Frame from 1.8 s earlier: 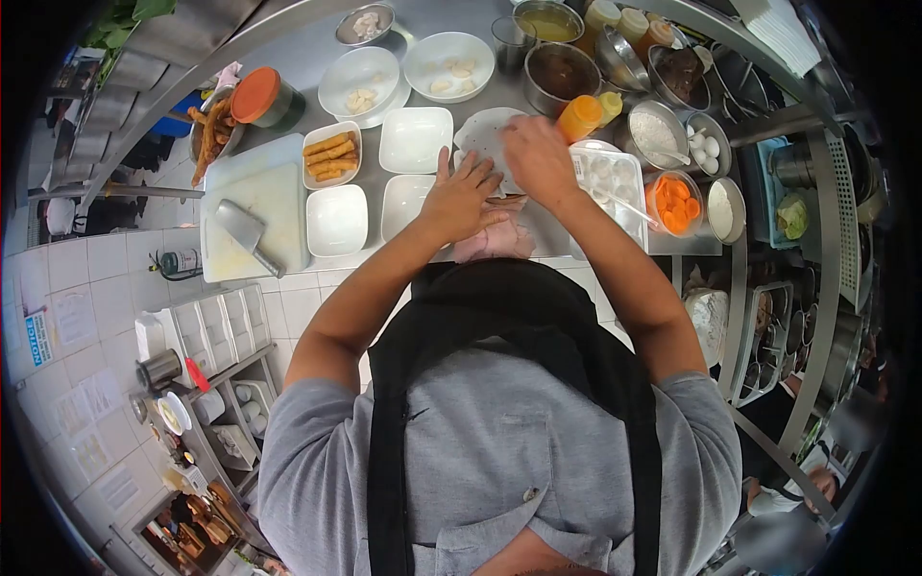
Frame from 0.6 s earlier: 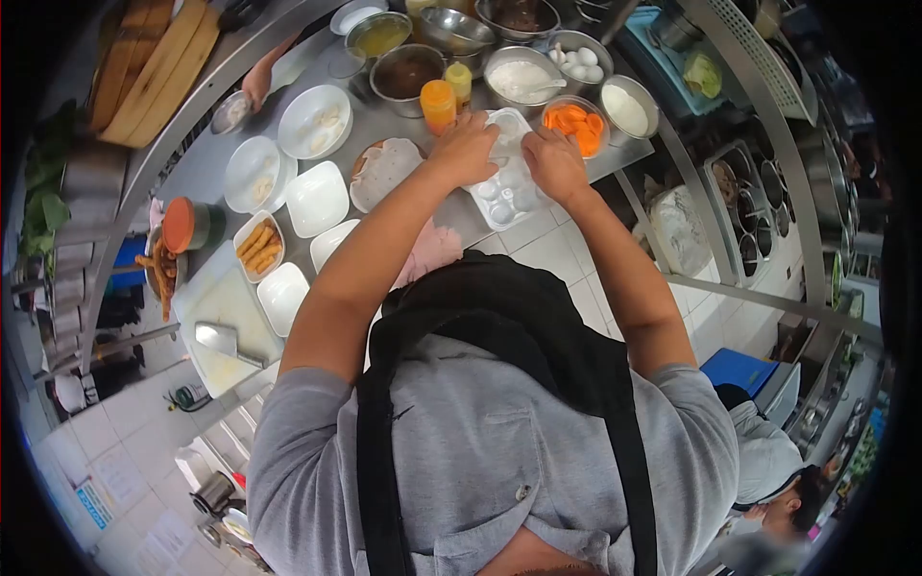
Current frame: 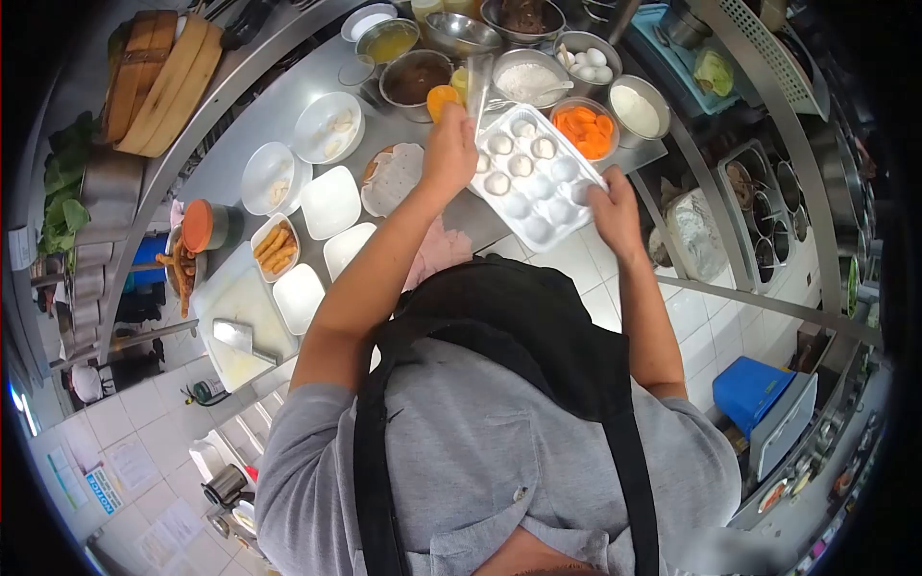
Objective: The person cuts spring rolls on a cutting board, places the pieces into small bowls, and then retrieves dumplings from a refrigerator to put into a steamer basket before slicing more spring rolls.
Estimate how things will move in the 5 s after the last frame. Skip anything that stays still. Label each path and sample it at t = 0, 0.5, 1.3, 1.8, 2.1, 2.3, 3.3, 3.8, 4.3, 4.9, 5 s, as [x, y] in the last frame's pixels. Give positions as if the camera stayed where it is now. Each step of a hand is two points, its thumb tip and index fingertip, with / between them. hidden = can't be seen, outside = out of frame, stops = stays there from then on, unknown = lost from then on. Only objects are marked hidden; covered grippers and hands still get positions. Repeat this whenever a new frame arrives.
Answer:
white plastic dumpling tray with clear lid: [534, 176] [498, 208] [451, 219] [430, 218] [391, 241] [362, 258] [411, 235] [384, 248] [350, 272] [373, 251] [376, 252]
white dumpling: [500, 144] [500, 144] [408, 229] [392, 241] [374, 148] [390, 151] hidden hidden hidden hidden hidden
white dumpling: [520, 164] [520, 164] [520, 164] [520, 164] [520, 164] [520, 164] [418, 232] [395, 199] hidden hidden hidden
white dumpling: [523, 128] [523, 128] [523, 128] [523, 128] [523, 128] [523, 128] [523, 128] [523, 128] [523, 128] [339, 231] [341, 230]
left hand: [471, 122]/[468, 122] [439, 185]/[448, 187] [379, 223]/[391, 215] [360, 227]/[370, 220] [346, 251]/[355, 245] [320, 275]/[332, 268] [361, 230]/[384, 219] [329, 259]/[345, 246] [289, 297]/[306, 283] [311, 239]/[338, 221] [315, 237]/[342, 221]
right hand: [594, 188]/[597, 190] [560, 170]/[565, 166] [410, 246]/[401, 222] [389, 254]/[375, 234] [362, 171]/[363, 151] [380, 162]/[379, 145] [418, 245]/[399, 225] [387, 217]/[383, 195] [367, 180]/[369, 164] [349, 247]/[326, 225] [350, 247]/[326, 225]

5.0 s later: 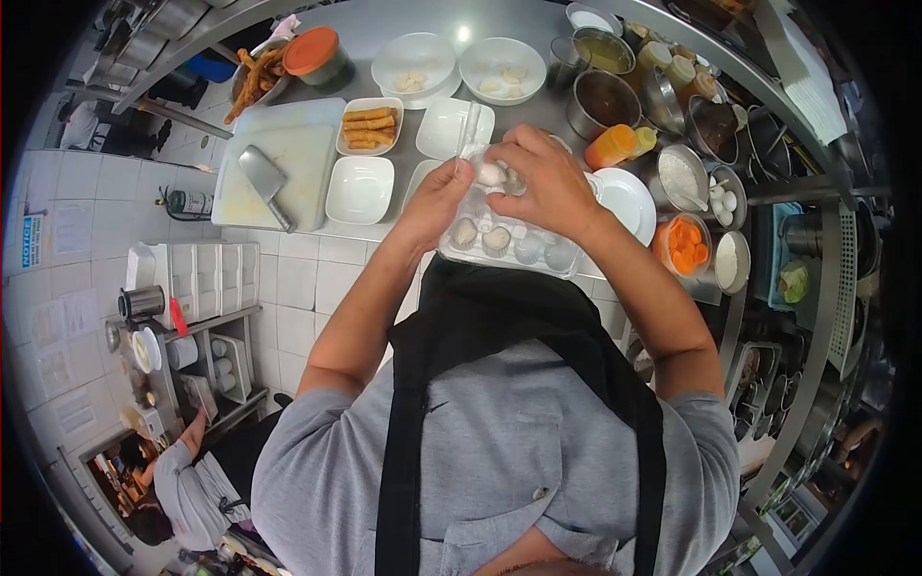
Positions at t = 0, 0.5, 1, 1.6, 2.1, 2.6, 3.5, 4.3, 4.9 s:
white plastic dumpling tray with clear lid: [513, 219] [520, 219] [528, 223] [587, 230] [663, 277] [579, 209] [402, 236] [368, 250] [433, 208]
white dumpling: [491, 173] [494, 176] [500, 177] [551, 183] [551, 183] [551, 183] [408, 278] [463, 184] [536, 146]
left hand: [466, 158]/[491, 163] [471, 155]/[496, 165] [484, 161]/[503, 170] [531, 170]/[545, 173] [640, 220]/[631, 226] [516, 181]/[513, 197] [352, 260]/[380, 273] [320, 267]/[335, 251] [368, 228]/[394, 222]
right hand: [498, 197]/[493, 160] [496, 192]/[494, 163] [501, 195]/[502, 165] [657, 224]/[663, 210] [723, 254]/[718, 244] [681, 236]/[682, 234] [368, 322]/[368, 283] [421, 216]/[435, 187] [509, 156]/[508, 138]

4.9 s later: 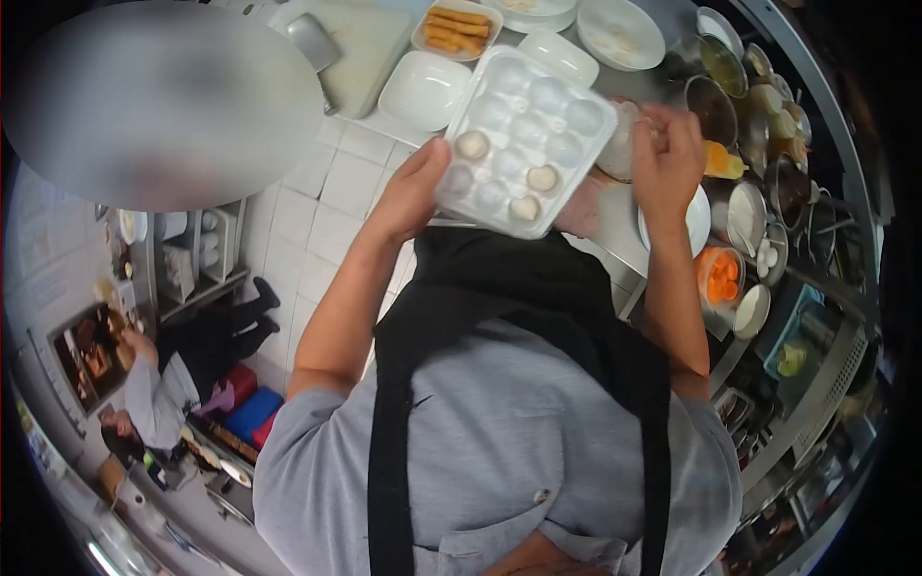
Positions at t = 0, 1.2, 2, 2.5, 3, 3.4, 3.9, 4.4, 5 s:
white plastic dumpling tray with clear lid: [521, 143] [480, 146] [516, 152] [525, 153] [483, 129] [509, 143] [523, 141] [521, 111] [247, 80]
white dumpling: [473, 144] [667, 104] hidden hidden [598, 135] stops
white dumpling: [542, 177] [542, 177] [553, 181] [568, 194] [626, 165] stops
white dumpling: [524, 209] [524, 209] [524, 209] [524, 209] [524, 209] [542, 198] [553, 206] [590, 175] [638, 153]
left hand: [441, 139]/[467, 140] [411, 160]/[441, 149] [458, 216]/[497, 170] [473, 201]/[508, 166] [442, 166]/[471, 140] [464, 183]/[501, 148] [462, 168]/[514, 137] [480, 147]/[508, 123] [223, 131]/[235, 106]
right hand: [631, 128]/[636, 110] [660, 113]/[671, 101] [562, 201]/[561, 167] [570, 202]/[573, 180] [620, 161]/[631, 155] [559, 225]/[557, 185] [560, 233]/[559, 198] [589, 196]/[600, 174] [645, 175]/[654, 172]

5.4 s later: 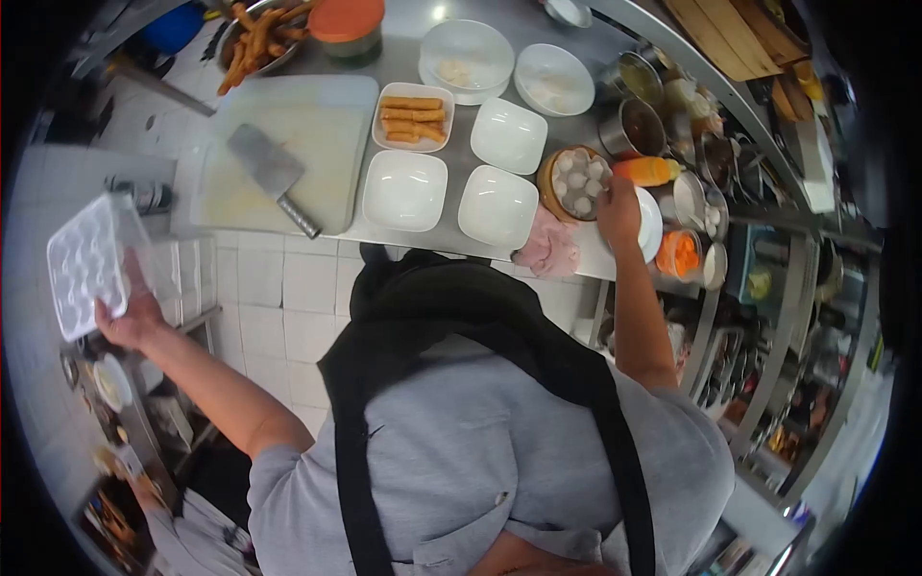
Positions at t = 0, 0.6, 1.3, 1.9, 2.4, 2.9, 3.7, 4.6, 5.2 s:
white plastic dumpling tray with clear lid: [91, 265] [112, 213] hidden hidden hidden hidden hidden hidden hidden
paper-lined bamboo steamer basket: [576, 183] [581, 184] [591, 188] [566, 33] [539, 18] stops
steel cleaver: [268, 164] [268, 164] [268, 164] [268, 164] [268, 164] [268, 164] [268, 164] [268, 164] [286, 179]
left hand: [99, 295]/[97, 264] [108, 235]/[117, 218] [170, 160]/[158, 168] [171, 264]/[170, 268] [295, 386]/[293, 392] [333, 323]/[330, 326] [351, 388]/[364, 393] [211, 260]/[214, 252] [277, 30]/[270, 31]
right hand: [604, 194]/[611, 184] [598, 188]/[612, 193] [607, 222]/[604, 227] [597, 60]/[596, 68] [559, 19]/[557, 23] [538, 271]/[541, 241] [569, 267]/[564, 249] [413, 157]/[418, 143] [283, 244]/[295, 223]

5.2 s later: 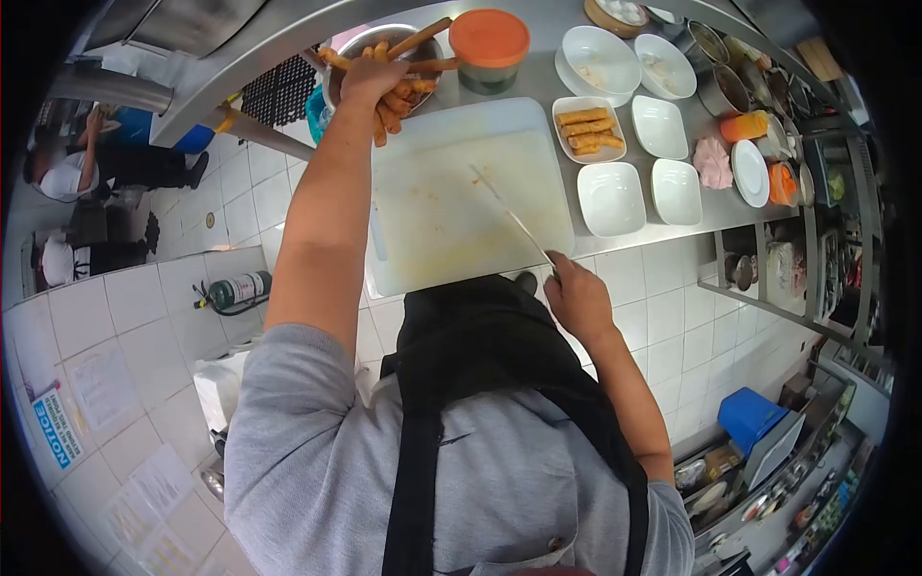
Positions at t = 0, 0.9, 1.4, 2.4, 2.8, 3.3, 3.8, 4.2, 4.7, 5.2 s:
steel cleaver: [511, 216] [553, 220] [554, 223] [552, 192] [544, 190] [497, 220] [471, 191] [489, 195] [459, 217] [453, 181]
long fried spring roll: hidden [488, 192] [475, 199] [488, 203] [484, 221] [478, 224] [472, 225] [474, 220] [483, 218] [457, 237]
long fried spring roll: hidden [468, 184] [437, 175] [472, 177] [471, 192] [490, 179] [491, 180] [463, 200] [471, 192] [491, 182]
long fried spring roll: hidden [369, 115] [363, 109] [480, 192] [479, 207] [498, 191] [499, 193] [466, 211] [481, 203] [501, 195]
left hand: [403, 65]/[382, 69] [467, 205]/[452, 177] [372, 123]/[373, 130] [470, 222]/[461, 181] [462, 236]/[457, 196] [459, 233]/[452, 203] [458, 234]/[452, 204] [465, 233]/[452, 202] [444, 244]/[437, 215] [445, 249]/[440, 217]
right hand: [551, 281]/[552, 256] [572, 283]/[572, 269] [573, 288]/[574, 275] [577, 251]/[581, 238] [567, 249]/[574, 243] [536, 269]/[545, 259] [504, 237]/[509, 224] [526, 251]/[533, 240] [494, 265]/[503, 258] [495, 232]/[498, 218]

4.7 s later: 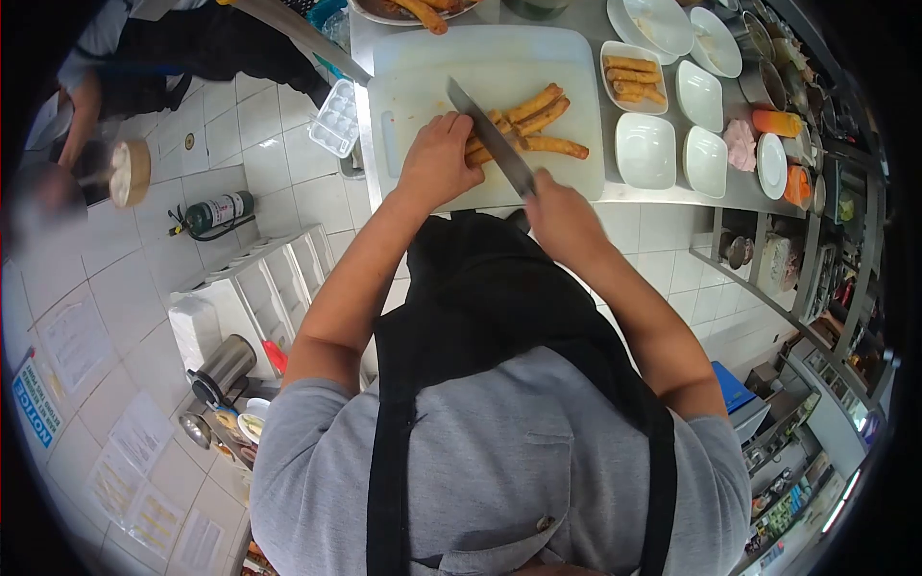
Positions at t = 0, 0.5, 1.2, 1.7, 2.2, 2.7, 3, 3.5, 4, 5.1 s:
steel cleaver: [491, 138] [499, 101] [557, 134] [591, 152] [540, 79] [632, 175] [622, 230] [609, 208] [686, 259] [574, 229]
long fried spring roll: [524, 144] [491, 159] [533, 147] [553, 141] [549, 144] [578, 135] [577, 129] [630, 149] [675, 170] [659, 174]
long fried spring roll: [511, 114] [537, 107] [518, 121] [549, 113] [559, 108] [569, 102] hidden hidden hidden [655, 149]
long fried spring roll: [524, 127] [547, 122] [526, 135] [550, 128] [547, 131] [574, 117] [572, 121] [615, 133] [672, 161] [654, 161]
left hand: [472, 165]/[469, 132] [474, 171]/[473, 135] [511, 159]/[499, 117] [540, 151]/[538, 114] [540, 149]/[542, 116] [568, 131]/[554, 92] [581, 135]/[576, 104] [617, 142]/[613, 119] [681, 171]/[682, 151] [505, 179]/[504, 106]
right hand: [530, 197]/[538, 190] [539, 160]/[541, 147] [593, 199]/[596, 190] [624, 214]/[629, 213] [574, 128]/[577, 117] [651, 235]/[642, 234] [647, 278]/[639, 277] [619, 241]/[617, 244] [683, 317]/[677, 315] [615, 272]/[612, 273]

